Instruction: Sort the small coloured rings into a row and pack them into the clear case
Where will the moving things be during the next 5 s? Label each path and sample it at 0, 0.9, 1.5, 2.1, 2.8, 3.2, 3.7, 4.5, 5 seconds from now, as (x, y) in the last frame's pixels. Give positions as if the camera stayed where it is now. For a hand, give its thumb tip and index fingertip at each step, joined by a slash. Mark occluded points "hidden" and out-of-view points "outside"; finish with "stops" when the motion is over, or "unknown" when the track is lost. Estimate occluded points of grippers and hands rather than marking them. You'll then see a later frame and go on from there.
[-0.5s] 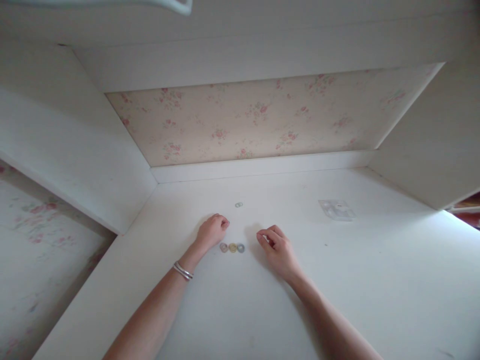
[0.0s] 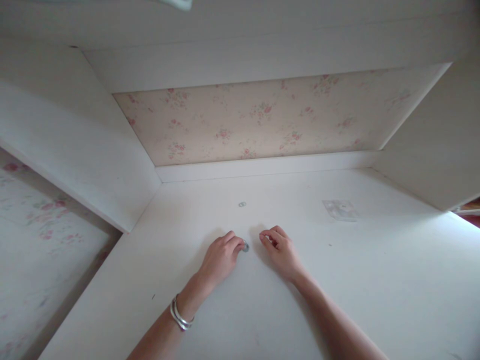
small green ring: (244, 204) (244, 204) (244, 205) (247, 206) (255, 236) (253, 247) stops
small green ring: hidden hidden hidden hidden (241, 205) (241, 205) (241, 205) (243, 206) (248, 230)
left hand: (242, 246)/(245, 249) (219, 231)/(221, 232) (210, 228)/(213, 229) (212, 230)/(215, 230) (213, 230)/(215, 231) (214, 231)/(215, 232) (230, 224)/(232, 226) (243, 207)/(244, 209) (248, 228)/(250, 231)
right hand: (262, 236)/(259, 238) (260, 238)/(257, 240) (246, 211)/(244, 209) (246, 209)/(248, 213) (255, 237)/(254, 239) (255, 249)/(254, 250) (268, 240)/(264, 243) (272, 237)/(267, 238) (271, 237)/(267, 239)

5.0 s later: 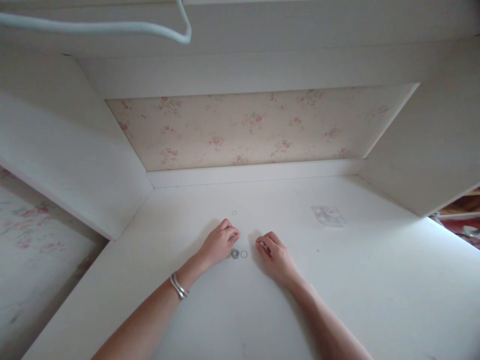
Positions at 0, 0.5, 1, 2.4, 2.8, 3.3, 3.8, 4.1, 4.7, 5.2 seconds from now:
small green ring: (239, 236) (246, 252) (244, 254) (244, 254) hidden hidden hidden hidden hidden hidden
small green ring: (234, 211) (234, 211) (234, 211) (244, 238) (242, 254) stops
left hand: (238, 235)/(240, 237) (246, 253)/(245, 258) (222, 242)/(224, 243) (207, 243)/(212, 245) stops
right hand: (260, 244)/(256, 245) (259, 244)/(256, 246) (258, 246)/(254, 247) (245, 238)/(244, 243) (244, 253)/(243, 258) (247, 238)/(246, 241) (254, 229)/(253, 232) stops

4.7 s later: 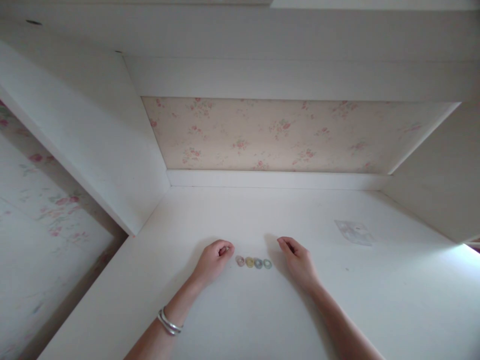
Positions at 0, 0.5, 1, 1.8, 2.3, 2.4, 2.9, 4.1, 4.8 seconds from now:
clear plastic case base: (354, 233) (354, 233) (354, 233) (354, 233) (353, 232) (352, 231) (299, 227) (234, 248) (240, 235)
clear plastic case lid: (354, 231) (354, 231) (354, 231) (354, 231) (353, 230) (352, 230) (299, 226) (284, 238) (300, 244)
left hand: (233, 248)/(235, 251) (234, 248)/(235, 252) (233, 249)/(235, 252) (233, 249)/(235, 253) (233, 249)/(236, 253) (233, 250)/(236, 253) (236, 250)/(235, 241) (242, 257)/(228, 228) (243, 245)/(236, 222)
right hand: (281, 241)/(277, 243) (281, 240)/(277, 242) (281, 241)/(277, 243) (310, 229)/(309, 226) (341, 231)/(348, 223) (342, 231)/(347, 223) (299, 230)/(300, 219) (299, 230)/(288, 231) (311, 239)/(308, 243)

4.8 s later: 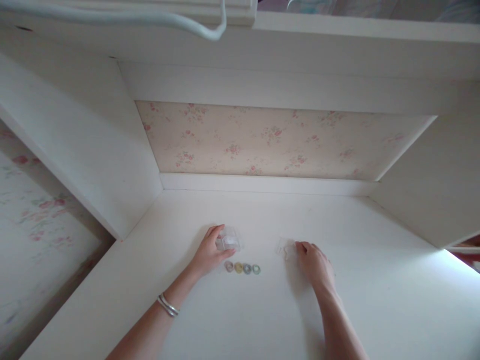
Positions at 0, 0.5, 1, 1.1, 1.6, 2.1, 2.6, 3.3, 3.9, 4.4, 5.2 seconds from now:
clear plastic case lid: (289, 249) (294, 252) (295, 257) stops
small pink ring: hidden hidden hidden (229, 267) (226, 269) (227, 269) (235, 261) (235, 234) hidden hidden hidden
small pink ring: hidden hidden hidden hidden hidden hidden hidden hidden (228, 269) (231, 268) (223, 253)
left hand: (232, 249)/(226, 227) (236, 255)/(232, 232) (225, 253)/(223, 237) (218, 254)/(219, 246) (216, 258)/(220, 258) (218, 259)/(221, 261) (218, 261)/(222, 263) (216, 264)/(221, 266) (224, 272)/(229, 272) (228, 273)/(233, 272) (223, 254)/(225, 256)
right hand: (299, 244)/(297, 248) (305, 247)/(301, 248) (255, 258)/(251, 258) (240, 267)/(237, 265) (231, 270)/(228, 267) (232, 273)/(227, 270) (238, 265)/(234, 262) (237, 234)/(235, 235) (243, 266)/(239, 265) (238, 272)/(232, 272) (237, 272)/(232, 270)

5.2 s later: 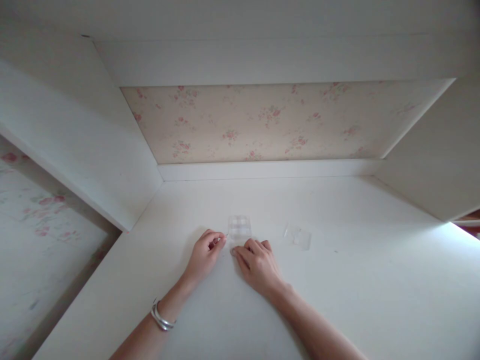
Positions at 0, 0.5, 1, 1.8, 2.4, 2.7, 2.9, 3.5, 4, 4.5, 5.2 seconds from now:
small pink ring: (226, 237) (236, 218) hidden hidden hidden hidden hidden hidden hidden hidden hidden
small pink ring: (233, 251) (234, 250) (233, 250) (240, 226) (235, 224) (235, 224) (235, 224) hidden hidden hidden hidden
small pink ring: hidden hidden hidden hidden (233, 251) (233, 253) (233, 252) (228, 243) (229, 227) (232, 218) hidden
small pink ring: hidden hidden hidden hidden hidden hidden hidden (231, 252) (232, 253) (232, 254) (241, 242)
left hand: (225, 238)/(227, 240) (235, 217)/(237, 219) (228, 242)/(231, 244) (231, 255)/(235, 255) (231, 255)/(236, 255) (232, 253)/(235, 256) (232, 251)/(234, 254) (228, 241)/(228, 247) (229, 224)/(229, 227) (232, 216)/(232, 219) (234, 254)/(235, 254)
right hand: (240, 254)/(235, 252) (239, 254)/(235, 254) (238, 254)/(234, 255) (242, 229)/(239, 228) (252, 222)/(250, 223) (265, 228)/(262, 229) (263, 230)/(259, 231) (247, 246)/(243, 247) (237, 257)/(235, 258) (237, 256)/(237, 261) (244, 243)/(240, 245)

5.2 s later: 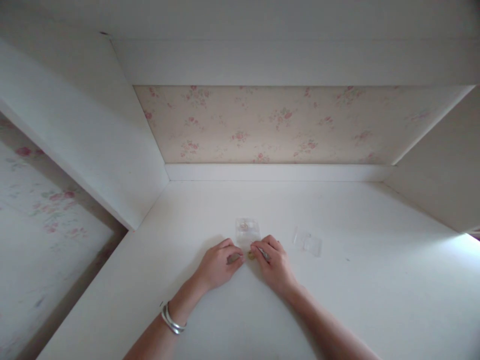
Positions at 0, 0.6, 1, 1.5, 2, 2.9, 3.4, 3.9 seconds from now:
small pink ring: (251, 246) (251, 225) (243, 226) (243, 226) hidden hidden hidden hidden
small pink ring: hidden (242, 258) (242, 258) (235, 250) (239, 224) (244, 226) stops
left hand: (243, 258)/(244, 258) (241, 258)/(243, 263) (240, 260)/(241, 264) (234, 242)/(234, 249) (240, 222)/(239, 226) (247, 250)/(249, 251) (249, 259)/(253, 256) (247, 258)/(251, 259)
right hand: (255, 247)/(250, 249) (253, 227)/(251, 227) (255, 230)/(253, 231) (260, 239)/(257, 241) (265, 236)/(261, 238) stops

